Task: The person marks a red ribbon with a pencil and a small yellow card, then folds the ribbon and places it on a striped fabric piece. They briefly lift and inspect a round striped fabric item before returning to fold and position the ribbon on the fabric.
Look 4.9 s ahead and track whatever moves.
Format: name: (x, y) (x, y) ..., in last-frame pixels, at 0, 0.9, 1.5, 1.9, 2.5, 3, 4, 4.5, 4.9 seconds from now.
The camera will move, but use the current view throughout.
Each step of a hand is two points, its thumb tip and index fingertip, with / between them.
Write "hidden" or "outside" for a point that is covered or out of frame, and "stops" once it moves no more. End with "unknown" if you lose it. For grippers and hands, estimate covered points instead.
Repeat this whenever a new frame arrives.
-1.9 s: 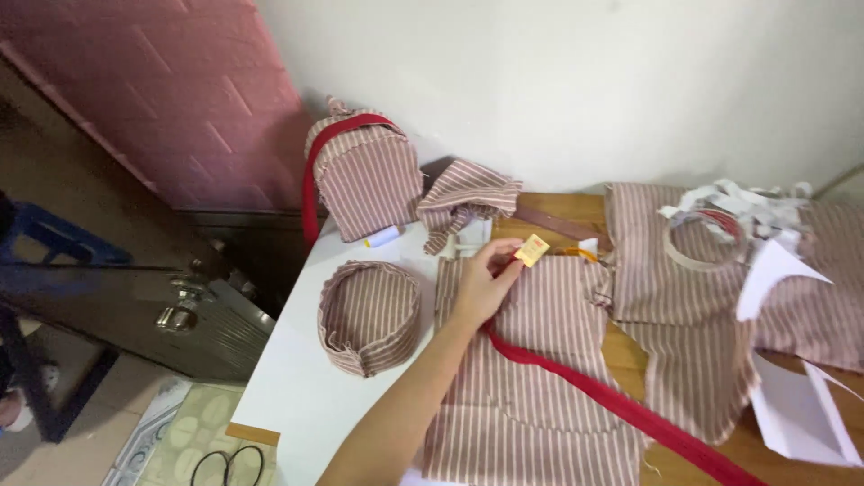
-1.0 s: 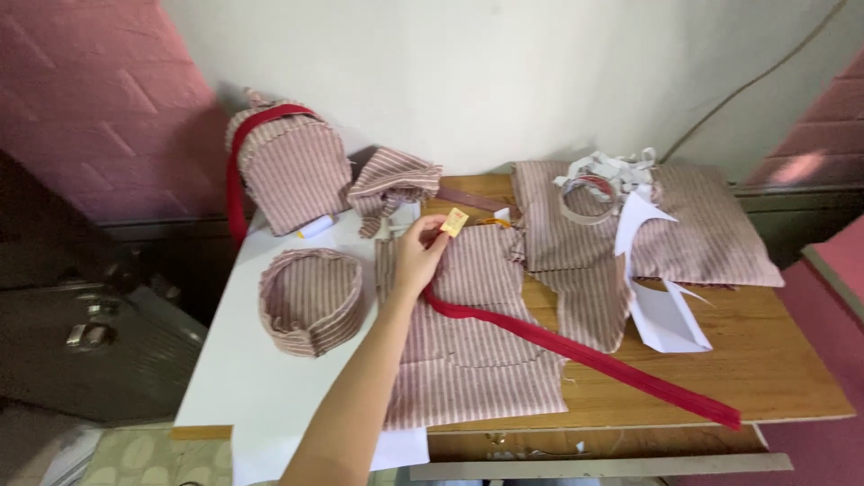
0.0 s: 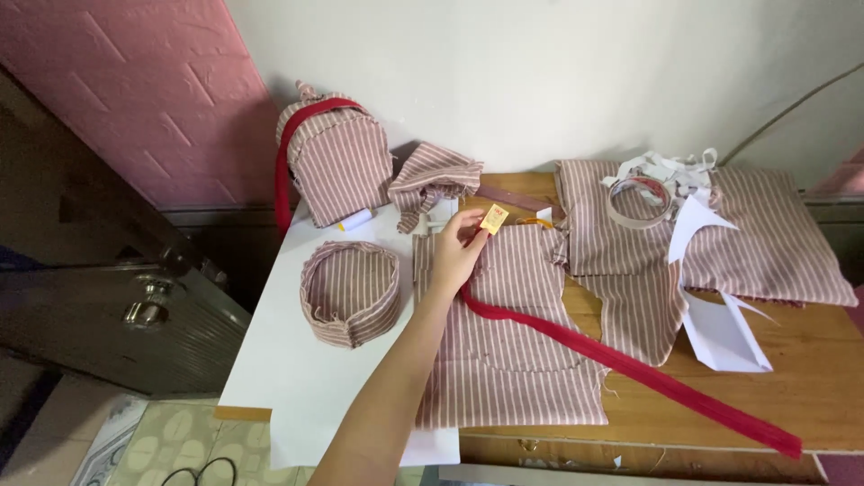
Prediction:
red zipper ribbon with yellow tag: (597, 351) (559, 335) (562, 336) (565, 336) (563, 338) (567, 344) (561, 346) (549, 339) (549, 339)
round striped fabric pouch: (351, 293) (351, 293) (351, 293) (351, 293) (351, 293) (351, 293) (353, 294) (363, 279) (367, 203)
orange pencil: hidden (559, 249) (570, 251) (551, 248) (553, 249) (579, 257) (540, 256) (553, 251) (554, 254)
left hand: (488, 233)/(482, 212) (495, 231)/(490, 214) (494, 223)/(484, 212) (501, 226)/(490, 216) (511, 240)/(508, 219) (478, 242)/(473, 227) (325, 292)/(302, 285) (311, 265)/(310, 249) (369, 215)/(369, 204)

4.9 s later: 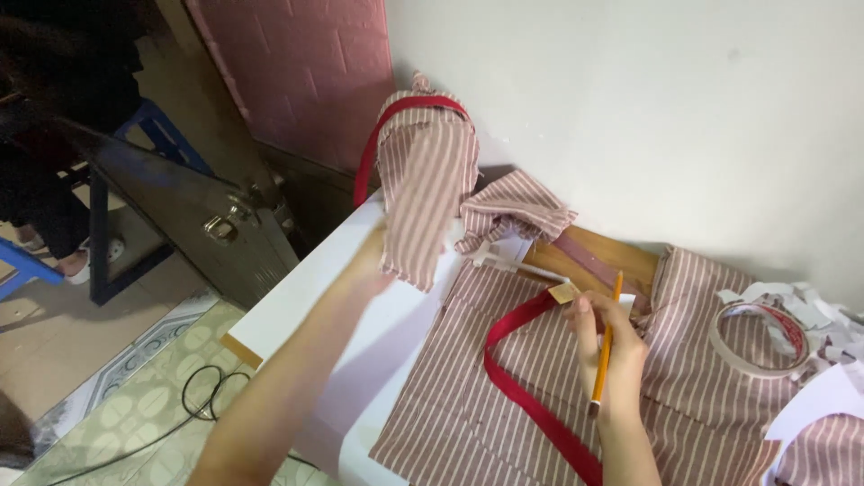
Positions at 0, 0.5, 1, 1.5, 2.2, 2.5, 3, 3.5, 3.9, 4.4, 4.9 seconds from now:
round striped fabric pouch: (424, 203) (462, 248) (525, 269) (569, 254) (595, 243) (593, 244) (606, 247) (595, 249) (594, 249) (603, 250) (577, 243)
orange pencil: (606, 344) (607, 345) (599, 348) (643, 362) (648, 365) (646, 365) (664, 370) (664, 371) (664, 372) (667, 373) (629, 356)
left hand: (424, 216)/(432, 205) (491, 244)/(506, 225) (479, 245)/(480, 234) (487, 255)/(504, 233) (530, 320)/(534, 307) (529, 315)/(527, 314) (511, 286)/(516, 269) (500, 270)/(505, 264) (494, 264)/(499, 258) (476, 252)/(481, 248) (494, 265)/(500, 248)
right hand: (583, 303)/(575, 303) (584, 299)/(568, 303) (566, 313)/(573, 292) (600, 304)/(606, 321) (600, 312)/(596, 296) (598, 312)/(592, 296) (617, 315)/(616, 295) (612, 315)/(611, 293) (613, 317)/(613, 295) (619, 316)/(619, 299) (583, 310)/(590, 288)

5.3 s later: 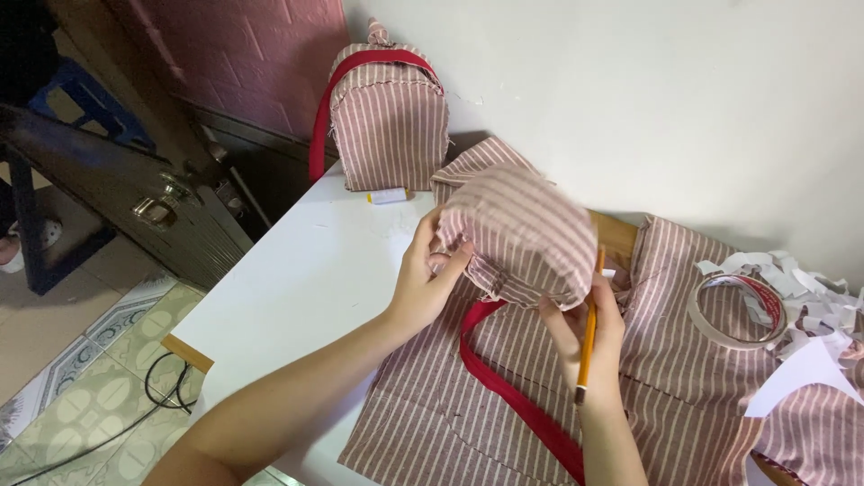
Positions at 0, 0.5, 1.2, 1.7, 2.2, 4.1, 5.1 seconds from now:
round striped fabric pouch: (517, 240) (514, 284) (460, 224) (313, 12) (347, 40) (342, 295) (342, 295)
orange pencil: (590, 325) (609, 320) (609, 317) (627, 326) (634, 329) outside outside
left hand: (473, 248)/(455, 205) (477, 265)/(475, 232) (425, 187)/(431, 170) (261, 45)/(250, 45) (285, 48)/(308, 51) (356, 370)/(361, 376) outside/(466, 465)
right hand: (543, 301)/(568, 267) (579, 289)/(601, 253) (559, 289)/(589, 261) (592, 284)/(599, 274) (609, 284)/(613, 276) outside outside

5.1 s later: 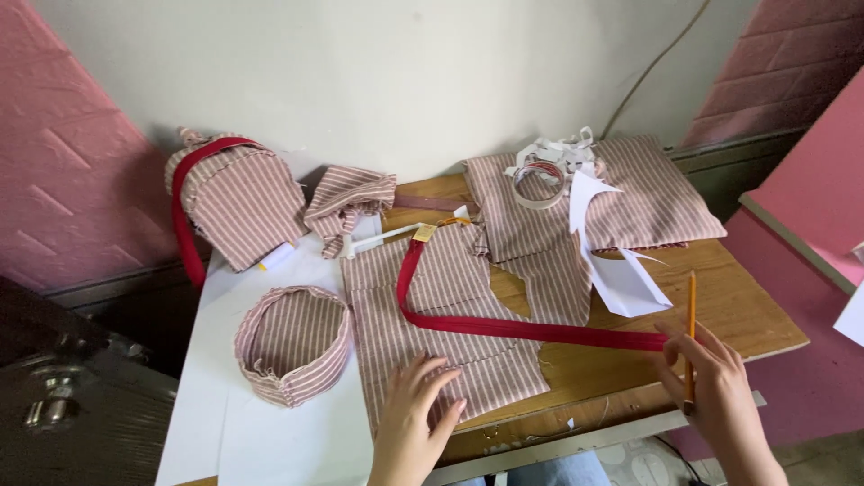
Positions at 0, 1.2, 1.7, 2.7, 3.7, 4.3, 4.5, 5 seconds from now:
red zipper ribbon with yellow tag: (506, 328) (539, 301) (508, 243) (522, 227) stops
orange pencil: (690, 342) (746, 311) (673, 169) (462, 215) (458, 217) (455, 218) (463, 217) (464, 218)
left hand: (463, 402)/(456, 373) (397, 219)/(391, 213) (380, 216)/(380, 218) (419, 252)/(422, 235) (431, 244)/(425, 222) (418, 239)/(427, 229) (405, 234)/(415, 227) (426, 243)/(421, 224)
right hand: (656, 364)/(656, 336) (705, 327)/(710, 349) (638, 197)/(642, 196) (437, 241)/(454, 248) (429, 241)/(449, 250) (438, 246)/(447, 248) (444, 244)/(453, 247) (431, 249)/(437, 233)

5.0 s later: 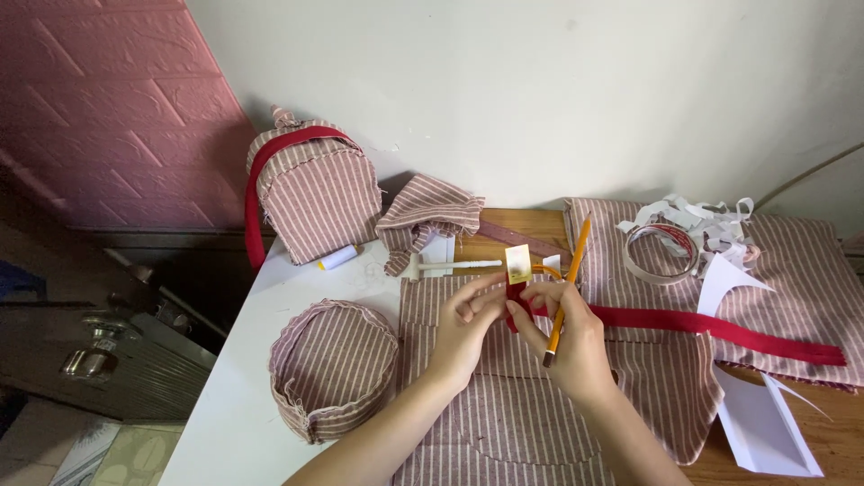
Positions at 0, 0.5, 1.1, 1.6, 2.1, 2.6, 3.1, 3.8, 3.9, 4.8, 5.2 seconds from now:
red zipper ribbon with yellow tag: (640, 319) (642, 318) (641, 317) (638, 319) (642, 319) (643, 318) (646, 318) (651, 320) (662, 322) (669, 343) (668, 345)
orange pencil: (568, 289) (549, 289) (541, 296) (536, 299) (572, 297) (560, 298) (574, 290) (561, 296) (555, 295) (563, 283) (561, 285)
left hand: (511, 303)/(509, 276) (505, 298)/(508, 296) (493, 293)/(500, 284) (450, 275)/(450, 264) (499, 294)/(509, 268) (507, 317)/(506, 267) (511, 307)/(514, 282) (506, 304)/(512, 287) (505, 301)/(510, 288) (502, 301)/(508, 284) (502, 296)/(501, 286)
right hand: (516, 313)/(529, 297) (513, 320)/(522, 317) (526, 328)/(518, 328) (504, 324)/(518, 331) (522, 312)/(551, 322) (526, 317)/(547, 328) (528, 314)/(551, 319) (528, 310)/(542, 325) (525, 315)/(541, 327) (518, 308)/(549, 318) (517, 310)/(542, 316)

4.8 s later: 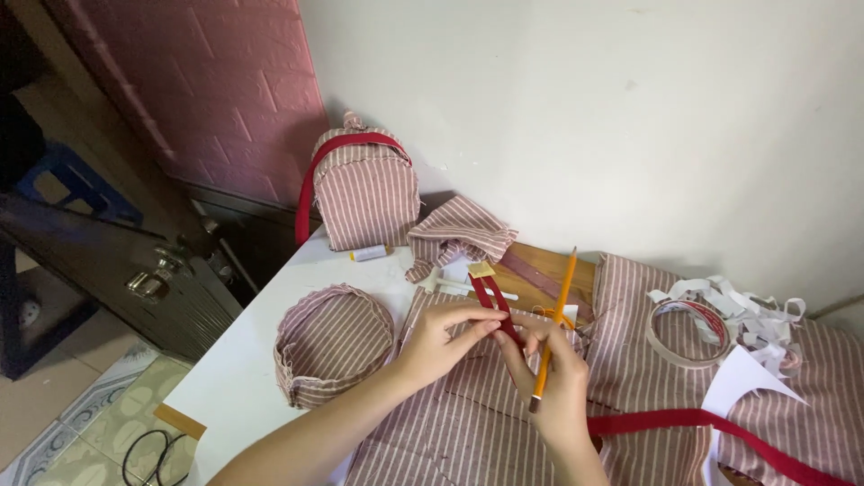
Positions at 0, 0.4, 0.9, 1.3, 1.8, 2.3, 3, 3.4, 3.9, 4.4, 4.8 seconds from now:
red zipper ribbon with yellow tag: (648, 420) (646, 422) (642, 424) (643, 425) (640, 422) (637, 421) (624, 420) (623, 420) (625, 419) (622, 422) (616, 388)
orange pencil: (555, 328) (553, 330) (556, 328) (548, 329) (540, 330) (556, 329) (549, 339) stops
left hand: (495, 331)/(504, 316) (495, 325)/(496, 316) (491, 326)/(483, 311) (478, 303)/(472, 298) (456, 280)/(450, 277) (474, 298)/(466, 280) (488, 323)/(505, 299) (501, 329)/(490, 317) (492, 328)/(477, 312) (471, 306)/(453, 295) (439, 277)/(431, 269)
right hand: (505, 341)/(530, 358) (505, 343)/(526, 355) (504, 343)/(518, 351) (496, 340)/(527, 355) (490, 345)/(525, 359) (508, 336)/(535, 355) (497, 339)/(528, 355) (501, 349)/(526, 359) (494, 346)/(527, 356) (491, 349)/(518, 357) (503, 359)/(526, 361)

